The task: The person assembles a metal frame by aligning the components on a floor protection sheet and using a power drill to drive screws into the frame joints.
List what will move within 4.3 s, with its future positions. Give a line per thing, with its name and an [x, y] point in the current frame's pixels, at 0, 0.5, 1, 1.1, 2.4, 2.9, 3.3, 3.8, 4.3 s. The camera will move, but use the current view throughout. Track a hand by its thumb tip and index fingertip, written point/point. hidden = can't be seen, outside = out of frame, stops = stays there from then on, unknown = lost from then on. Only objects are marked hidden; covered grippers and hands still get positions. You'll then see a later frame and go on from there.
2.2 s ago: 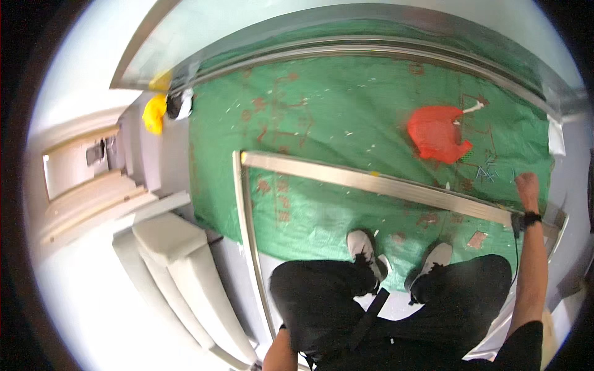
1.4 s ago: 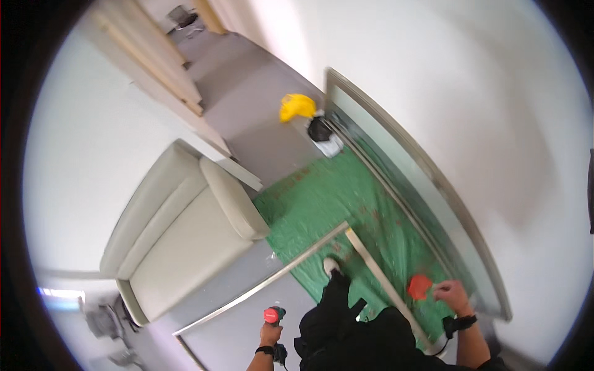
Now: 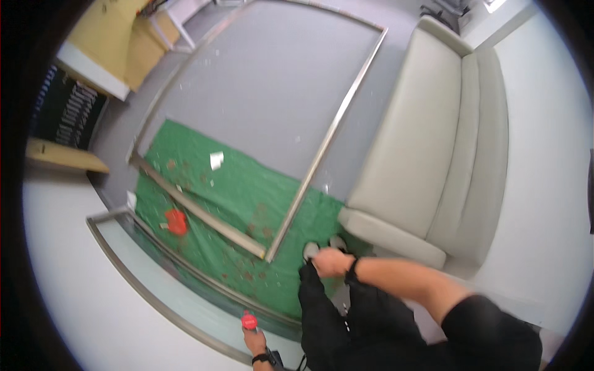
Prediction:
teal and red cordless drill: [250, 323] [283, 339] [277, 309] [276, 302] [271, 300] stops
metal crossbar with yellow label: [197, 213] [197, 213] [197, 213] [197, 213] [197, 213] [224, 225] [215, 227] [222, 221] [220, 223]
U-shaped metal frame: [329, 137] [329, 137] [329, 137] [329, 137] [301, 186] [301, 184] [300, 189] [305, 184] [299, 187]
left hand: [260, 331]/[246, 324] [291, 338]/[280, 334] [282, 316]/[270, 313] [281, 308]/[269, 305] [264, 270]/[260, 270] [251, 249]/[253, 250] [255, 244]/[253, 248] [252, 246]/[254, 247] [249, 244]/[253, 243]
right hand: [322, 269]/[324, 267] [310, 269]/[311, 269] [287, 261]/[288, 261] [287, 260]/[288, 260] [273, 243]/[272, 243] [274, 242]/[271, 241] [274, 245]/[273, 244] [276, 249]/[275, 249] [271, 250]/[264, 247]

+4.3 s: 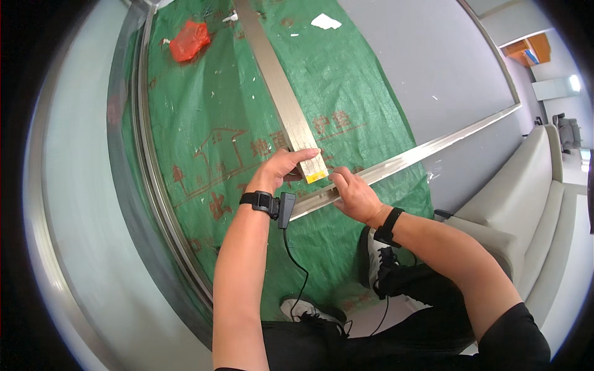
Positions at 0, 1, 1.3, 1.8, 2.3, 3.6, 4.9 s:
metal crossbar with yellow label: [277, 85] [280, 40] [286, 30] [290, 24] [266, 12] outside [268, 61]
U-shaped metal frame: [422, 151] [427, 132] [417, 137] [414, 128] [416, 134] [439, 90] [405, 141]
left hand: [316, 150]/[313, 158] [319, 131]/[320, 141] [322, 106]/[330, 125] [331, 93]/[339, 119] [289, 85]/[309, 109] [263, 54]/[303, 56] [306, 153]/[304, 164]
right hand: [337, 197]/[335, 182] [367, 168]/[385, 131] [376, 176]/[434, 148] [351, 159]/[422, 151] [440, 161]/[415, 133] [480, 92]/[435, 80] [356, 166]/[351, 162]

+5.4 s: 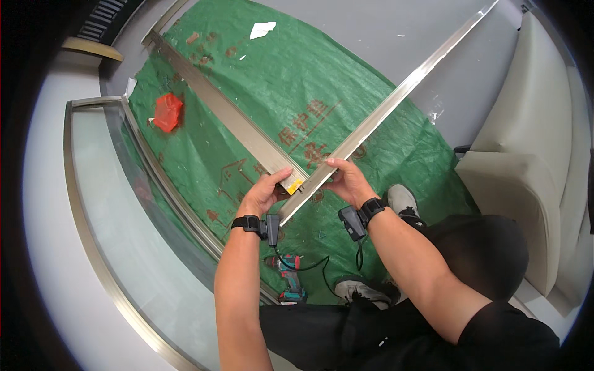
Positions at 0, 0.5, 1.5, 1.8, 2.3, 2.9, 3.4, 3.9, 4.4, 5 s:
metal crossbar with yellow label: [227, 113] [231, 113] [239, 119] [238, 120] [236, 125] [247, 121] [232, 110] [232, 111] [238, 124] [244, 113]
U-shaped metal frame: [390, 104] [389, 104] [386, 107] [384, 110] [375, 112] [338, 142] [324, 154] [343, 138] [393, 82] [379, 82]
left hand: [288, 168]/[294, 173] [297, 169]/[302, 172] [302, 172]/[307, 177] [309, 181]/[307, 179] [298, 206]/[296, 201] [287, 204]/[281, 199] [280, 213]/[254, 225] [272, 192]/[292, 183] [280, 195]/[292, 191] [292, 192]/[300, 192]
right hand: [330, 162]/[330, 154] [333, 162]/[334, 157] [332, 158]/[332, 158] [329, 156]/[330, 157] [331, 167]/[342, 165] [257, 159]/[272, 160] [253, 149]/[263, 147] [264, 157]/[274, 157] [257, 164]/[274, 163] [265, 160]/[286, 156]

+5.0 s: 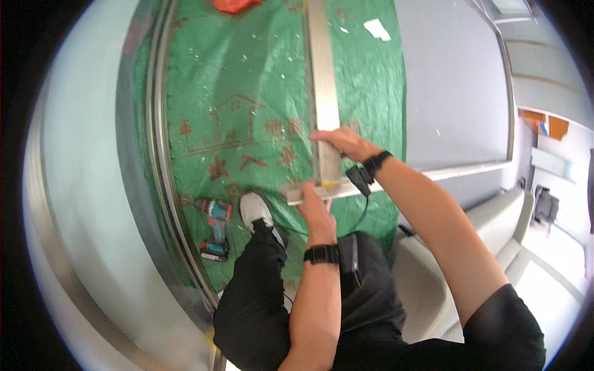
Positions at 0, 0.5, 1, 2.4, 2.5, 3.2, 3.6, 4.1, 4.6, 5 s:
metal crossbar with yellow label: [324, 79] [315, 94] [315, 86] [330, 112] [331, 113] [325, 115] [323, 116] [324, 113] [323, 113] [320, 97]
U-shaped metal frame: [434, 174] [429, 168] [424, 171] [348, 190] [348, 189] [346, 189] [345, 188] [343, 188] [375, 167] [412, 167]
left hand: [305, 179]/[300, 177] [364, 208]/[349, 212] [432, 243]/[430, 238] [304, 200]/[295, 192] [304, 200]/[295, 193] [298, 197]/[294, 188] [295, 197]/[295, 187] [296, 194]/[296, 188] [293, 190]/[297, 186] [295, 184]/[297, 177]
right hand: [309, 135]/[315, 141] [305, 134]/[313, 139] [303, 135]/[314, 142] [319, 139]/[322, 136] [319, 139]/[323, 136] [310, 140]/[316, 137] [308, 141]/[314, 136] [308, 147]/[315, 138] [307, 139]/[315, 137] [322, 153]/[319, 146]

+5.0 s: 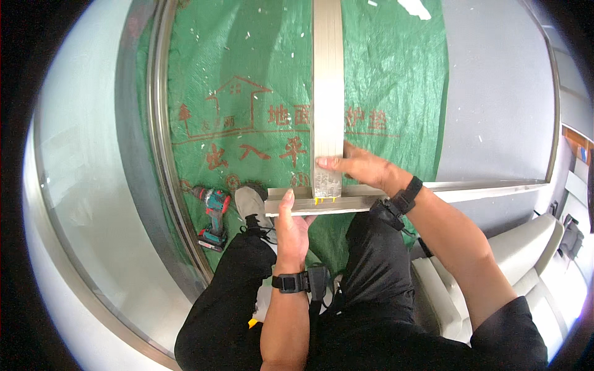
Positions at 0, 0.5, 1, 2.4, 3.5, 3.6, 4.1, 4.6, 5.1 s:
metal crossbar with yellow label: [328, 88] [330, 63] [329, 43] [283, 82] [291, 72] [301, 37] [296, 57] [285, 69] [294, 44]
U-shaped metal frame: [436, 192] [457, 205] [454, 196] [398, 223] [394, 210] [404, 194] [396, 214] [382, 220] [387, 213]
left hand: [288, 193]/[296, 182] [300, 187]/[301, 177] [294, 240]/[240, 216] [280, 222]/[260, 205] [282, 220]/[268, 209] [282, 221]/[270, 212] [266, 211]/[261, 208] [283, 204]/[282, 201] [270, 200]/[270, 198]
right hand: [320, 161]/[328, 146] [334, 203]/[329, 164] [329, 197]/[318, 167] [373, 232]/[365, 162] [385, 201]/[372, 156] [403, 174]/[393, 148] [385, 226]/[380, 142] [373, 242]/[376, 156] [385, 238]/[380, 153]

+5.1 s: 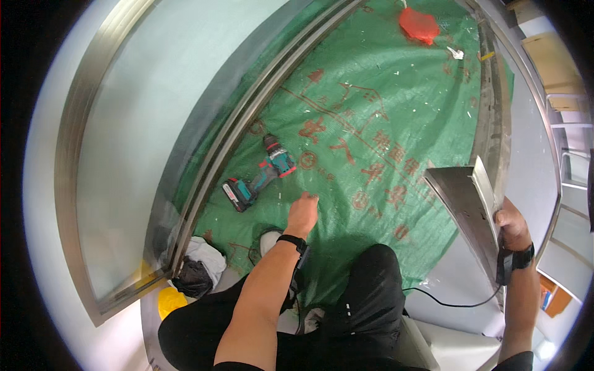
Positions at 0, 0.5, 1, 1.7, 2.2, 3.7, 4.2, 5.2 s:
teal and red cordless drill: [266, 174] [266, 174] [266, 174] [266, 174] [264, 173] [409, 294] stops
U-shaped metal frame: [478, 223] [475, 232] [479, 234] [475, 232] [469, 225] [478, 220] stops
small screw: hidden hidden hidden [255, 124] [256, 124] [473, 218] stops
left hand: [313, 202]/[314, 200] [253, 129]/[252, 130] [256, 123]/[254, 124] [257, 135]/[247, 135] [268, 181]/[258, 160] [412, 311]/[412, 268] [415, 310]/[415, 268] [412, 304]/[416, 269]
right hand: [498, 218]/[474, 192] [499, 225]/[474, 194] [500, 235]/[479, 198] [498, 231]/[478, 195] [492, 219]/[470, 189] [494, 205]/[470, 187] stops

